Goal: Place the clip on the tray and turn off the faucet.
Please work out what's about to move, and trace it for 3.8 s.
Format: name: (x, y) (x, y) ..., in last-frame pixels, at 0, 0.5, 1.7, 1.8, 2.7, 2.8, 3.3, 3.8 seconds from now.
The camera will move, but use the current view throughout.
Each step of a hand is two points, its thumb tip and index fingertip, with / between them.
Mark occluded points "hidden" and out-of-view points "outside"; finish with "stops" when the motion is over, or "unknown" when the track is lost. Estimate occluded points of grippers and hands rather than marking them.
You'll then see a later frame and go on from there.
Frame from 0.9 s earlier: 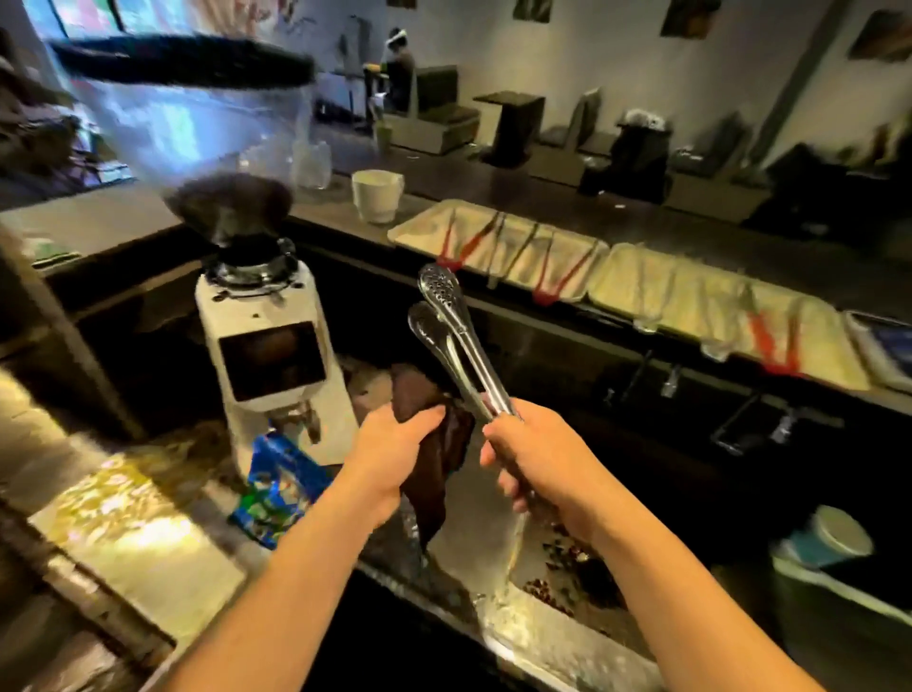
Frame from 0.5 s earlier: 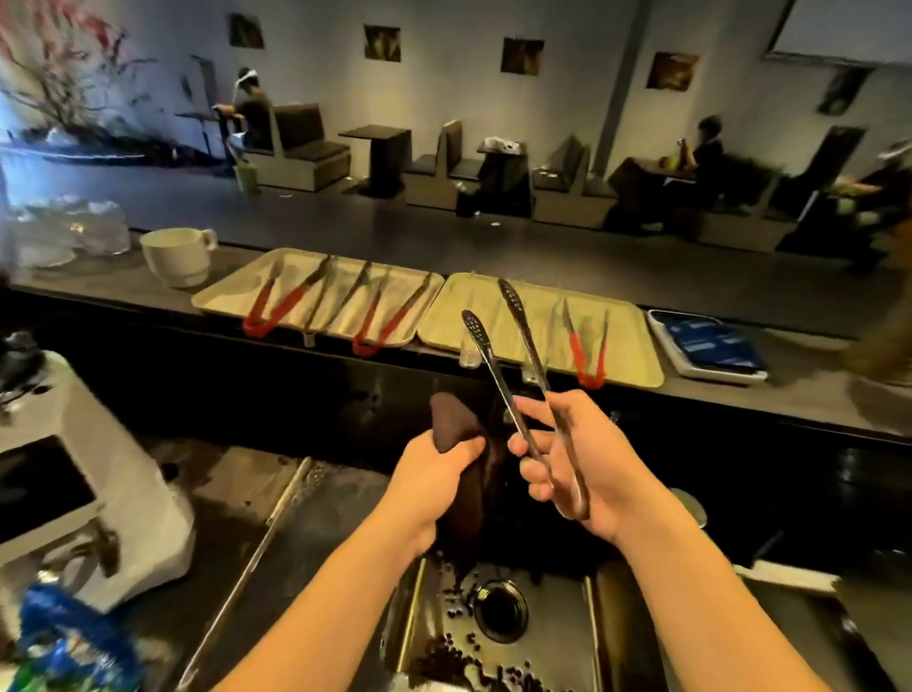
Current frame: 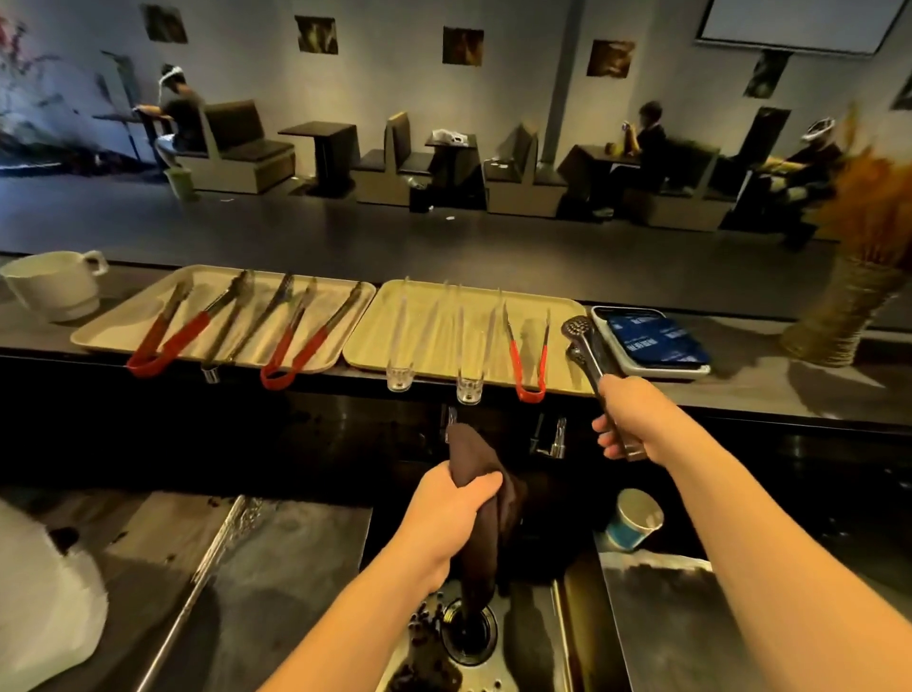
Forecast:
metal tongs: (604, 385) (570, 352) hidden hidden hidden hidden hidden hidden
dark brown cloth: (482, 507) (460, 497) outside hidden hidden hidden hidden hidden
left hand: (496, 474)/(497, 472) (473, 468)/(474, 465) outside outside unknown
right hand: (602, 386)/(595, 406) (558, 363)/(588, 379) outside outside unknown

